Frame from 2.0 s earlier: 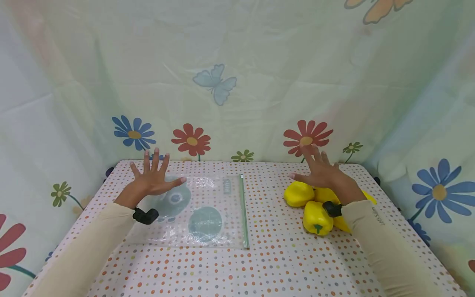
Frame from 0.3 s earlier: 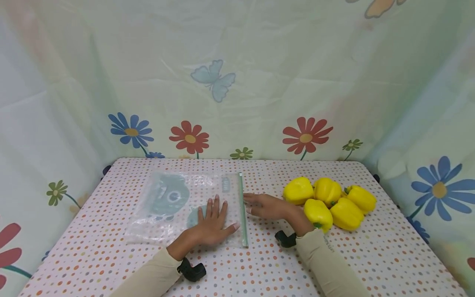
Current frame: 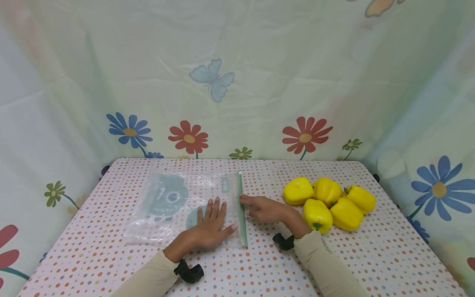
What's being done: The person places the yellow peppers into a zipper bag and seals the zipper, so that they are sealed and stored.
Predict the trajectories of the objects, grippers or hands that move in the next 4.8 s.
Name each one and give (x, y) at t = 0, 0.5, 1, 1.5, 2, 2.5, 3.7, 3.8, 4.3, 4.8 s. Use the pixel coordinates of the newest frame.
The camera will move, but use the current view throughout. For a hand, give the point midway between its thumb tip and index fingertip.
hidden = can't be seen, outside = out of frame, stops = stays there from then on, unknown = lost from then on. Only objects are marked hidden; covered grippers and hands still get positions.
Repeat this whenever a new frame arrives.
clear zipper bag with green seal: (188, 209) (186, 208) (185, 208) (185, 208) (185, 207) (191, 198) (182, 186) stops
left hand: (241, 214) (241, 227) (244, 222) (241, 221) (240, 224) (233, 215) (215, 191) stops
right hand: (252, 206) (252, 203) (252, 202) (253, 201) (253, 200) (253, 199) (301, 198) (310, 199) (329, 203) (332, 207)

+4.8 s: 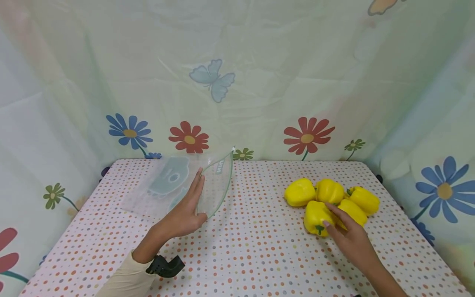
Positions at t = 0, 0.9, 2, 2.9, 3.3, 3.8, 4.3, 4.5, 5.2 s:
clear zipper bag with green seal: (182, 188) (185, 189) (189, 190) (194, 193) (198, 194) stops
yellow bell pepper: (318, 218) (311, 212) (297, 208) (273, 196) (258, 196) (251, 202) (244, 205) (241, 203) (236, 197)
left hand: (214, 193) (215, 194) (219, 198) (223, 202) (228, 205) (229, 207) (224, 203) stops
right hand: (335, 209) (319, 205) (309, 201) (287, 192) (273, 193) (266, 196) (256, 197) (252, 197) (247, 190)

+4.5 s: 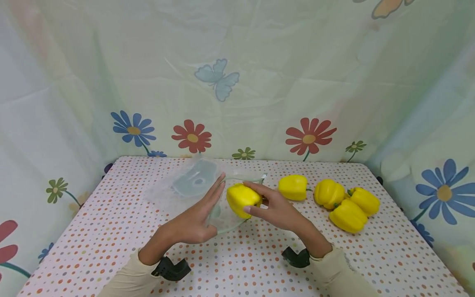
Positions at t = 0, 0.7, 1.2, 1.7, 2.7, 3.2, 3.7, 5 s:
clear zipper bag with green seal: (203, 191) (204, 191) (204, 191) (205, 193) (211, 194) stops
yellow bell pepper: (243, 200) (239, 195) (240, 196) (227, 196) (210, 193) (210, 193) (209, 193) (206, 193)
left hand: (230, 203) (227, 203) (227, 202) (225, 199) (214, 192) (211, 193) (211, 191) (209, 188)
right hand: (254, 195) (248, 189) (249, 190) (251, 188) (281, 174) (298, 169) (305, 172) (301, 184)

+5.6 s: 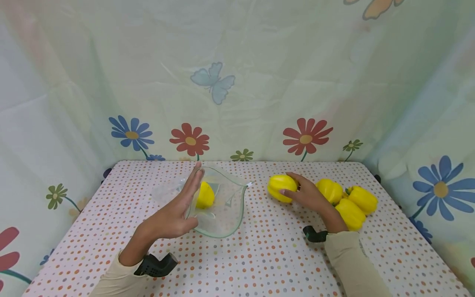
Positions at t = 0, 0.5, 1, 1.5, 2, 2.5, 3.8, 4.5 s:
yellow bell pepper: (282, 188) (273, 188) (272, 182) (265, 184) (247, 196) (230, 202) (224, 202) (225, 201)
right hand: (294, 181) (286, 181) (288, 175) (282, 178) (262, 191) (245, 195) (235, 199) (234, 198)

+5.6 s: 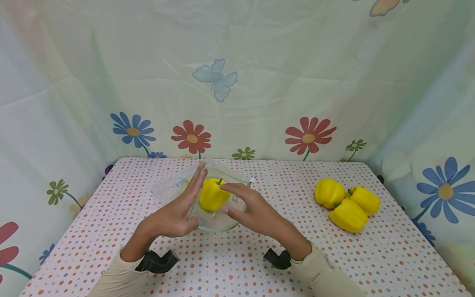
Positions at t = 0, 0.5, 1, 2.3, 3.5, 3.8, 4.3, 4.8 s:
yellow bell pepper: (349, 215) (349, 215) (349, 215) (349, 215) (347, 216) (347, 216) (345, 216) (337, 216)
right hand: (233, 200) (249, 196) (266, 193) (339, 206) (365, 211) (361, 211) (359, 214) (349, 213)

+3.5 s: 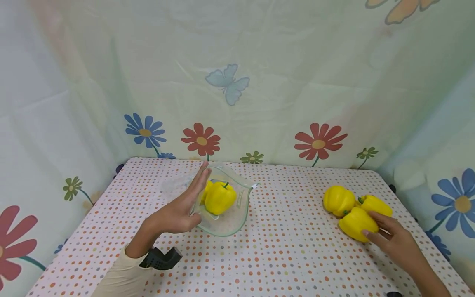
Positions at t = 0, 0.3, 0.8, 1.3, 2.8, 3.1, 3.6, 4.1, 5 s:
yellow bell pepper: (358, 224) (357, 224) (355, 224) (346, 224) (291, 204) (275, 203) (258, 207) (242, 211) (228, 209)
right hand: (376, 219) (372, 220) (369, 222) (359, 221) (308, 204) (293, 203) (276, 207) (259, 209) (243, 206)

